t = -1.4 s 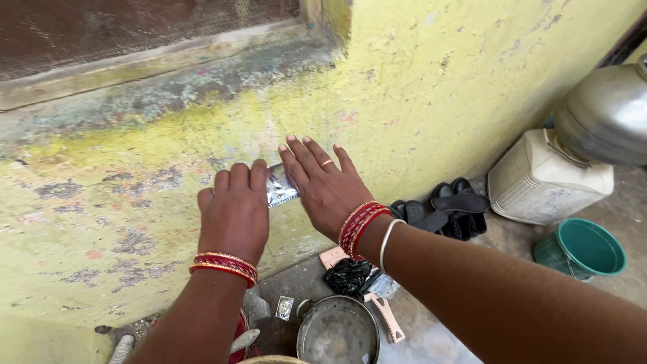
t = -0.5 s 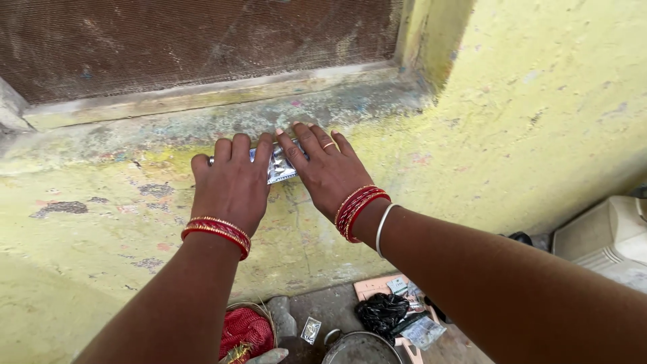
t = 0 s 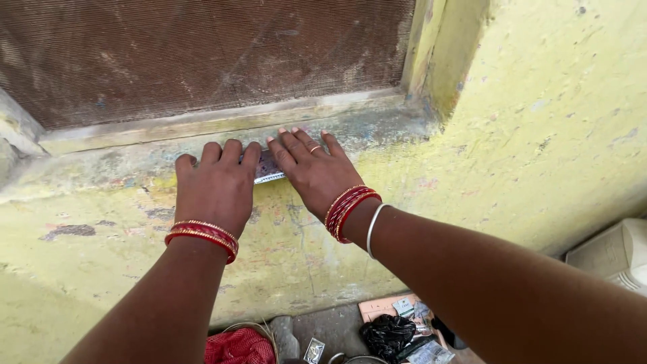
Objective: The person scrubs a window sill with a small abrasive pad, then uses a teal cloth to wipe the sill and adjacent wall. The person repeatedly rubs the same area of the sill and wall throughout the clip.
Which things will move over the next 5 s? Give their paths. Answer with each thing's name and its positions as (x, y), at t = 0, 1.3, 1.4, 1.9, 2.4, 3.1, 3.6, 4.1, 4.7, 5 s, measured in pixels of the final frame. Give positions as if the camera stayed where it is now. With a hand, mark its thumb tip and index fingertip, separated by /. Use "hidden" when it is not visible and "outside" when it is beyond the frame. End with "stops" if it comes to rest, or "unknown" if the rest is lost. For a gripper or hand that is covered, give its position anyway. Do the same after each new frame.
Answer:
silver foil packet: (263, 167) (223, 155) (219, 157) (209, 160) (210, 171) (211, 170) (209, 172) stops
left hand: (241, 172)/(252, 146) (200, 164)/(210, 140) (194, 168)/(205, 138) (196, 180)/(192, 143) (196, 189)/(196, 156) (201, 187)/(200, 154) (203, 186)/(194, 150) (203, 188)/(196, 151) (201, 188)/(195, 151) (197, 190)/(192, 151)
right hand: (301, 170)/(273, 137) (254, 167)/(240, 135) (233, 174)/(235, 134) (226, 173)/(224, 134) (234, 183)/(226, 153) (231, 183)/(226, 156) (229, 182)/(219, 149) (230, 184)/(220, 149) (231, 178)/(221, 154) (231, 180)/(221, 155)

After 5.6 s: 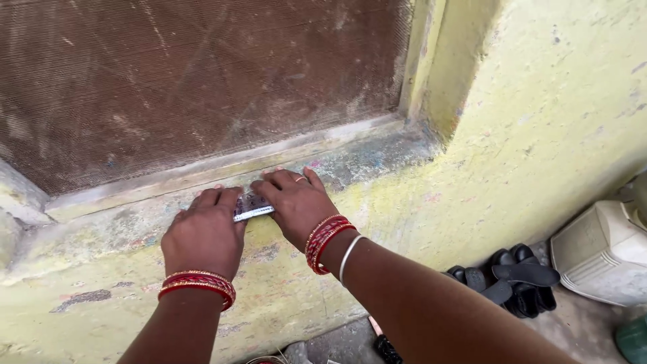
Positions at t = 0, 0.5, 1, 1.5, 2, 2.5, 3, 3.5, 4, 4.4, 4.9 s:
silver foil packet: (250, 206) (250, 209) (256, 221) (257, 224) (254, 234) (255, 236) (260, 235) (261, 235) (262, 235) (265, 235) (275, 276)
left hand: (243, 225)/(233, 192) (245, 223)/(239, 188) (242, 218)/(241, 200) (251, 232)/(242, 197) (248, 241)/(238, 198) (241, 233)/(239, 202) (249, 237)/(240, 199) (254, 238)/(243, 197) (254, 238)/(244, 198) (255, 238)/(248, 205) (260, 268)/(255, 236)
right hand: (273, 209)/(256, 184) (271, 213)/(259, 192) (270, 213)/(263, 196) (273, 209)/(258, 190) (270, 223)/(250, 193) (269, 223)/(250, 195) (270, 223)/(252, 195) (269, 221)/(253, 192) (272, 221)/(256, 193) (278, 224)/(262, 197) (283, 261)/(266, 232)

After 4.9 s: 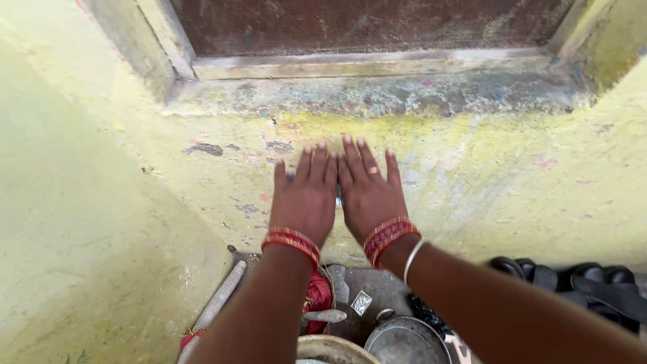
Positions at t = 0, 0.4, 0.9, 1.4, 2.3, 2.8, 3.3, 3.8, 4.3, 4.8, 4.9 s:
silver foil packet: (338, 195) (331, 238) (312, 289) outside outside (429, 355) outside outside stops
left hand: (326, 183)/(330, 152) (321, 239)/(322, 203) (307, 303)/(300, 259) outside/(304, 350) outside (455, 362)/(457, 343) outside outside outside outside/(430, 334) outside/(398, 340)
right hand: (349, 184)/(340, 152) (349, 238)/(333, 201) (326, 300)/(312, 256) outside/(313, 334) outside outside/(479, 353) outside outside outside outside/(443, 338) outside/(408, 345)

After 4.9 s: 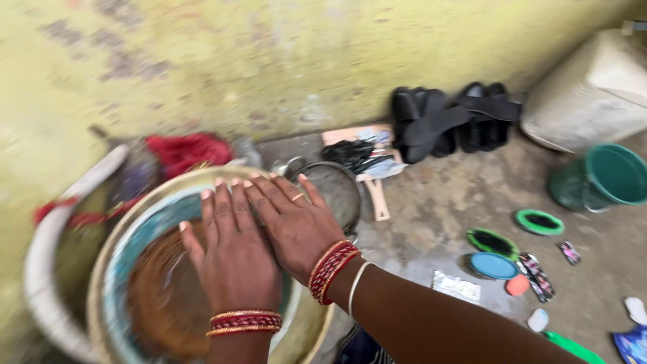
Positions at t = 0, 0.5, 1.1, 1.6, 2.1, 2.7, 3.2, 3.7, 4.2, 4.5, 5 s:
left hand: (255, 220)/(234, 181) outside outside outside outside outside outside unknown
right hand: (265, 223)/(249, 185) outside outside outside outside outside outside outside outside unknown

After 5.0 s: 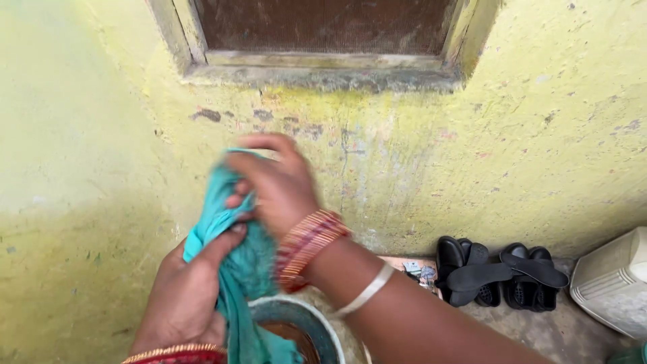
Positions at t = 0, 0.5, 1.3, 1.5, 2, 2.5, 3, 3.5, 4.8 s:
teal cloth: (235, 248) (262, 222) (333, 142) (320, 105) (306, 94) (300, 90) (275, 91) (273, 97) (302, 86)
left hand: (235, 225)/(248, 219) (251, 178)/(272, 177) (329, 120)/(315, 112) (326, 86)/(294, 83) (348, 95)/(335, 78) (309, 83)/(302, 68) (282, 81)/(269, 67) (281, 92)/(269, 75) (330, 85)/(314, 70)
right hand: (234, 160)/(237, 149) (315, 265)/(307, 262) (340, 125)/(342, 116) (348, 114)/(348, 90) (354, 109)/(353, 91) (335, 99)/(330, 78) (335, 108)/(325, 79) (340, 110)/(329, 82) (336, 111)/(330, 83)

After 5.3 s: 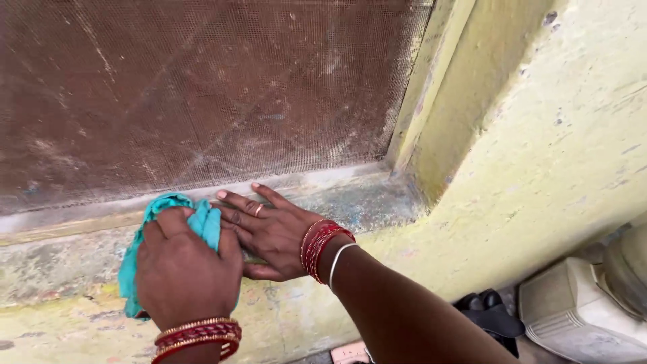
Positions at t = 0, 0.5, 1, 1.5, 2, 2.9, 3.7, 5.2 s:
teal cloth: (167, 243) (180, 248) (215, 252) (228, 253) (230, 255) (262, 243) (324, 228) (368, 214)
left hand: (223, 227)/(182, 218) (239, 221)/(213, 209) (195, 211)/(205, 212) (178, 217)/(171, 220) (196, 203)/(190, 220) (244, 206)/(233, 225) (244, 212)/(234, 223) (350, 221)/(348, 201)
right hand: (240, 272)/(218, 219) (247, 226)/(227, 188) (212, 246)/(210, 200) (252, 238)/(239, 214) (236, 244)/(237, 217) (258, 230)/(262, 206) (344, 216)/(342, 186) (361, 196)/(372, 180)

